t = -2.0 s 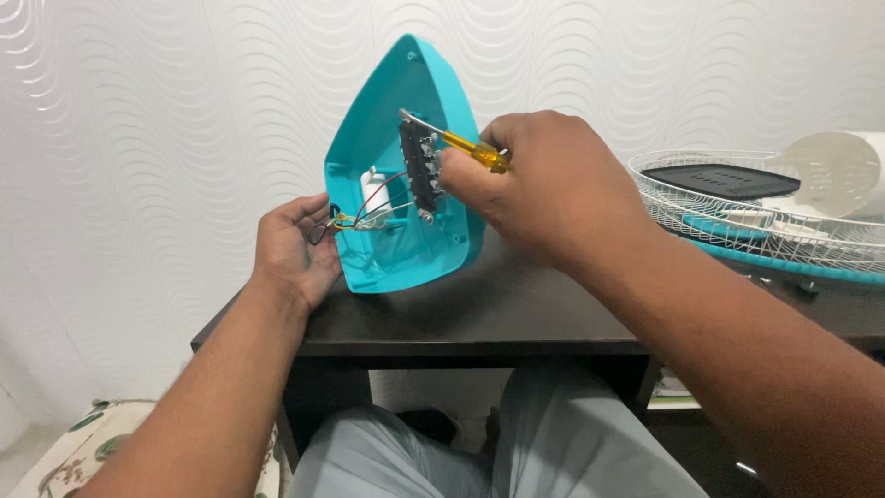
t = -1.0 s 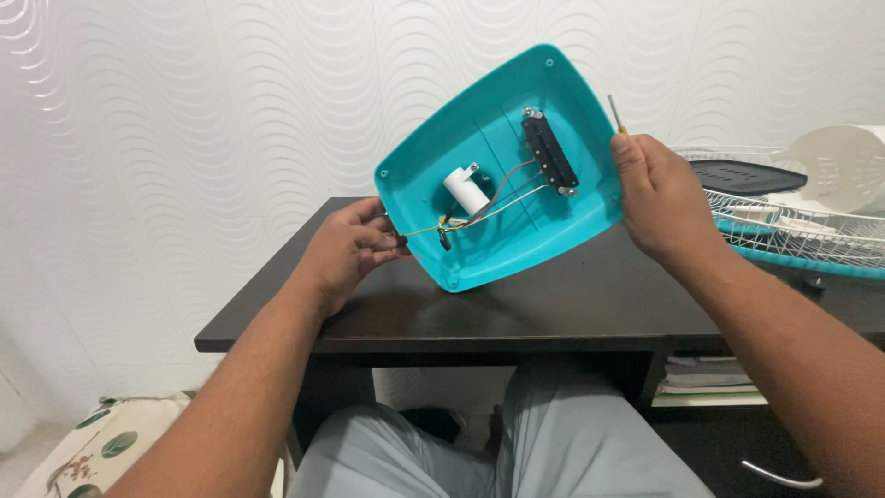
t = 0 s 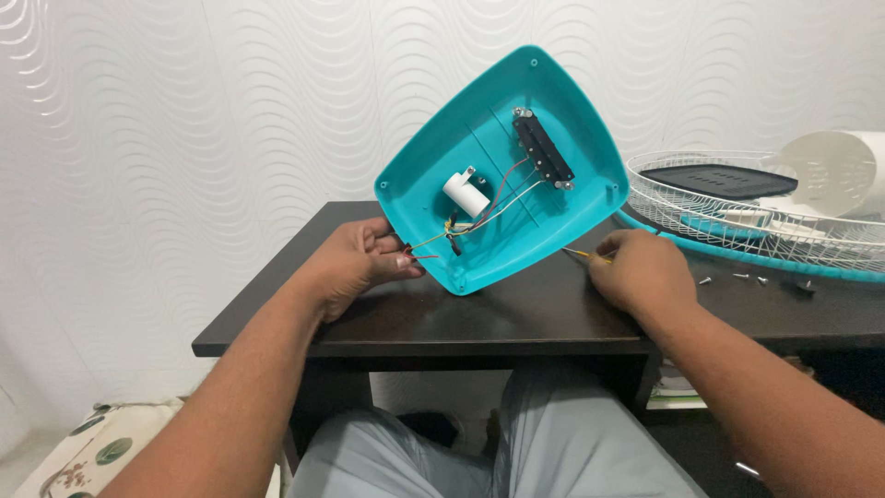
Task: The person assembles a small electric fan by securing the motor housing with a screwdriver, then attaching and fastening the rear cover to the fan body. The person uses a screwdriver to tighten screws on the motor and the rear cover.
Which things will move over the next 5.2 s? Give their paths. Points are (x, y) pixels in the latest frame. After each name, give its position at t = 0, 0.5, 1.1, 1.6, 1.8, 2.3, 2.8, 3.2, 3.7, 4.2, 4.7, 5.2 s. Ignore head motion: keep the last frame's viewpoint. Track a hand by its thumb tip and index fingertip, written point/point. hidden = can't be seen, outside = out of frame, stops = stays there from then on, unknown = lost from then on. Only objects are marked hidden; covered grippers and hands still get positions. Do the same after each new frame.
black vented cover plate: (719, 180) (719, 180) (719, 180) (686, 176) (681, 179) (683, 187) (700, 136) (674, 111) (760, 24) (512, 173) (503, 191) (506, 172)
left hand: (414, 260)/(424, 229) (418, 241)/(429, 232) (418, 235)/(418, 241) (417, 235)/(417, 239) (418, 235)/(418, 239) (421, 233)/(421, 237) (419, 234)/(421, 237) (418, 232)/(419, 235) (420, 230)/(419, 237) (416, 237)/(417, 238) (386, 265)/(418, 232) (418, 219)/(414, 211)
right hand: (596, 262)/(602, 252) (595, 262)/(605, 257) (675, 169)/(678, 169) (699, 197)/(705, 196) (696, 199)/(699, 194) (703, 215)/(699, 195) (722, 121)/(733, 109) (735, 92)/(758, 76) (857, 88)/(869, 68) (646, 181)/(631, 170) (615, 191)/(613, 173) (621, 174)/(624, 156)

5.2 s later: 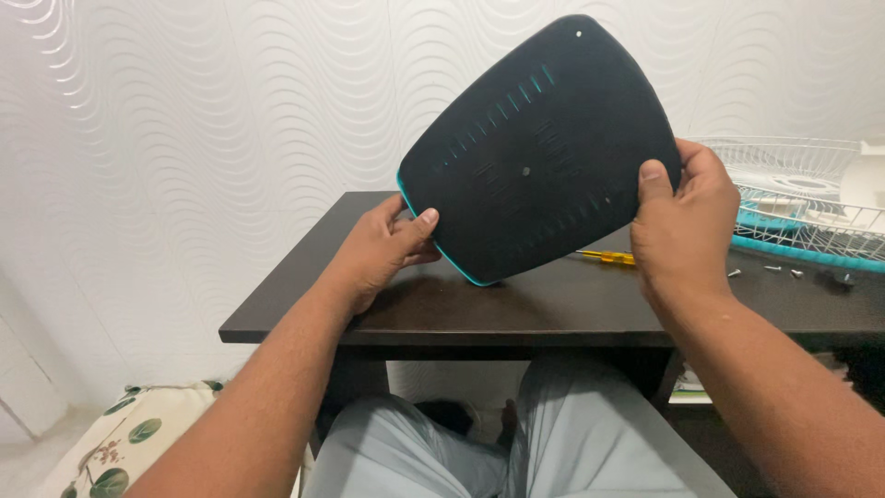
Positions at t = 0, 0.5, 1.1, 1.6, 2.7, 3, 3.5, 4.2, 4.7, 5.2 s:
black vented cover plate: (530, 163) (523, 168) (519, 166) (507, 161) (521, 165) (520, 167) (527, 169) (535, 201) (521, 198) (505, 201)
left hand: (436, 211)/(431, 203) (430, 204)/(420, 195) (417, 191)/(410, 202) (418, 207)/(395, 178) (440, 177)/(417, 178) (434, 172)/(399, 176) (458, 197)/(436, 208) (460, 195)/(421, 145) (437, 180)/(402, 148) (416, 166)/(399, 159)
right hand: (645, 164)/(648, 146) (635, 166)/(661, 150) (601, 166)/(647, 149) (590, 136)/(607, 127) (563, 187)/(580, 178) (538, 219)/(535, 215) (546, 214)/(533, 221) (600, 200)/(646, 175) (582, 206)/(637, 156) (592, 179)/(607, 159)

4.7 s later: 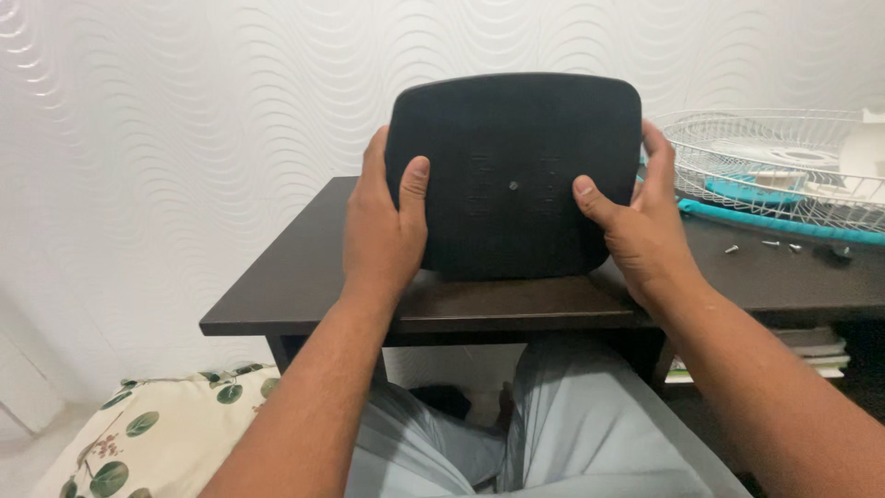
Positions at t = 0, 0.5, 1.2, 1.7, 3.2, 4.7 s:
black vented cover plate: (513, 180) (496, 183) (493, 187) (491, 186) (420, 152) (429, 149)
left hand: (424, 161)/(387, 128) (400, 146)/(384, 140) (413, 125)/(365, 105) (444, 112)/(420, 114) (322, 132)/(322, 153) (333, 134)/(333, 160)
right hand: (578, 187)/(635, 133) (588, 157)/(603, 137) (554, 122)/(584, 104) (548, 116)/(575, 112) (536, 156)/(539, 143) (443, 246)/(480, 192)

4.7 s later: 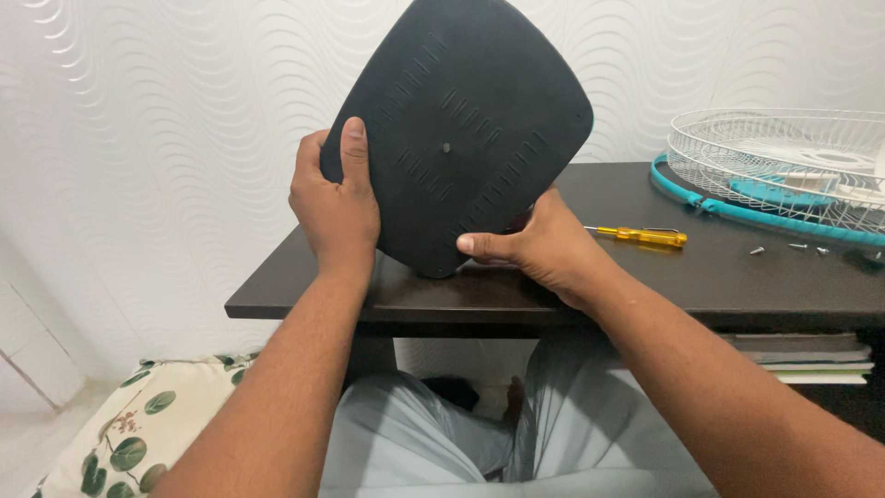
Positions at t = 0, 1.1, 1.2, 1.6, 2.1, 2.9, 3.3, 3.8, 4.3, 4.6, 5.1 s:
black vented cover plate: (451, 141) (509, 178) (510, 175) (506, 177) (498, 180) stops
left hand: (357, 125)/(354, 151) (474, 89)/(442, 104) (475, 94)/(444, 107) (465, 98)/(435, 105) (453, 100)/(429, 107) (460, 97)/(427, 104) (453, 97)/(428, 105) (565, 69)/(531, 74) (604, 86)/(582, 81) stops
right hand: (462, 239)/(500, 185) (559, 163)/(671, 134) (561, 137)/(648, 88) (549, 92)/(570, 91) (546, 102)/(569, 112) (585, 95)/(570, 122) (576, 93)/(565, 130) (569, 95)/(561, 123) (568, 109)/(570, 115) (567, 157)/(576, 146) (574, 161)/(556, 174)

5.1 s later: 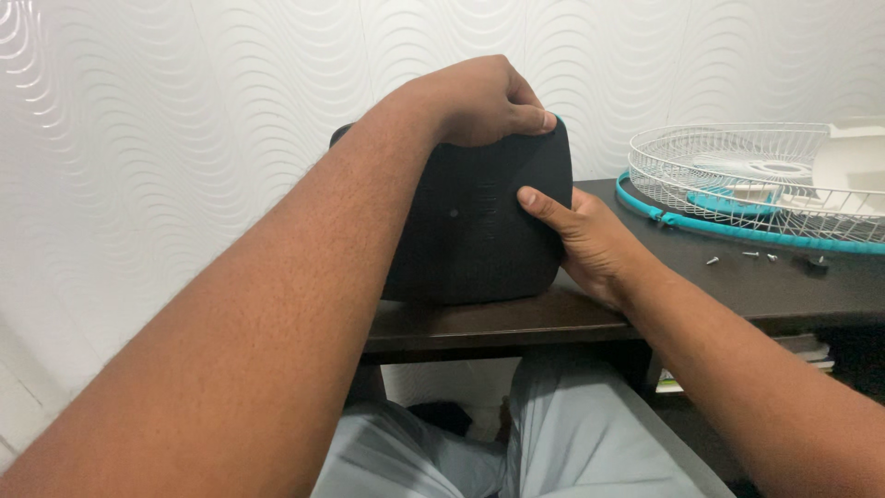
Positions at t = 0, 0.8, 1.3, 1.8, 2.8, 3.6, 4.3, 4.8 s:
black rubber foot with screw: (817, 263) (817, 263) (817, 263) (814, 264) (574, 159) (555, 137) (546, 133) (546, 127)
right hand: (526, 187)/(516, 198) (726, 232)/(723, 222) (828, 262)/(840, 245) (808, 269)/(817, 262) (590, 162)/(586, 162) (564, 147)/(564, 147) (552, 143)/(559, 140) (555, 138)/(574, 123)

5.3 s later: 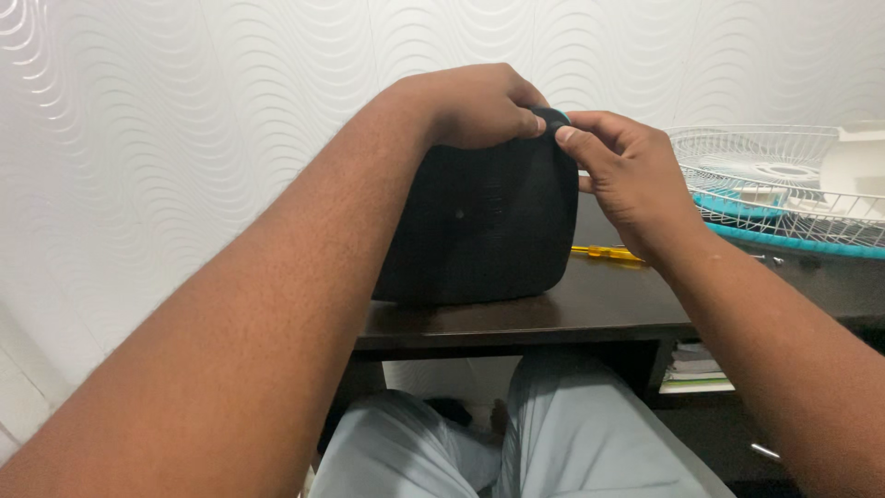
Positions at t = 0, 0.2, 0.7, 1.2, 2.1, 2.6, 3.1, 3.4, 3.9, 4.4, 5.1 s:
yellow screwdriver: (606, 252) (606, 252) (606, 252) (606, 252) (603, 253) (666, 125) (642, 125) (643, 121) (641, 118) (634, 111) (628, 114)
left hand: (535, 124)/(532, 107) (534, 134)/(534, 111) (543, 135)/(534, 112) (542, 134)/(533, 109) (546, 134)/(538, 115) (548, 138)/(536, 126) (550, 140)/(540, 126) stops
right hand: (562, 134)/(553, 131) (561, 134)/(552, 131) (561, 134)/(552, 128) (560, 132)/(563, 118) (606, 250)/(613, 248) (645, 150)/(651, 128) (622, 146)/(635, 134) (617, 134)/(631, 128) (616, 115)/(640, 123) (609, 131)/(636, 123) (608, 134)/(641, 129)

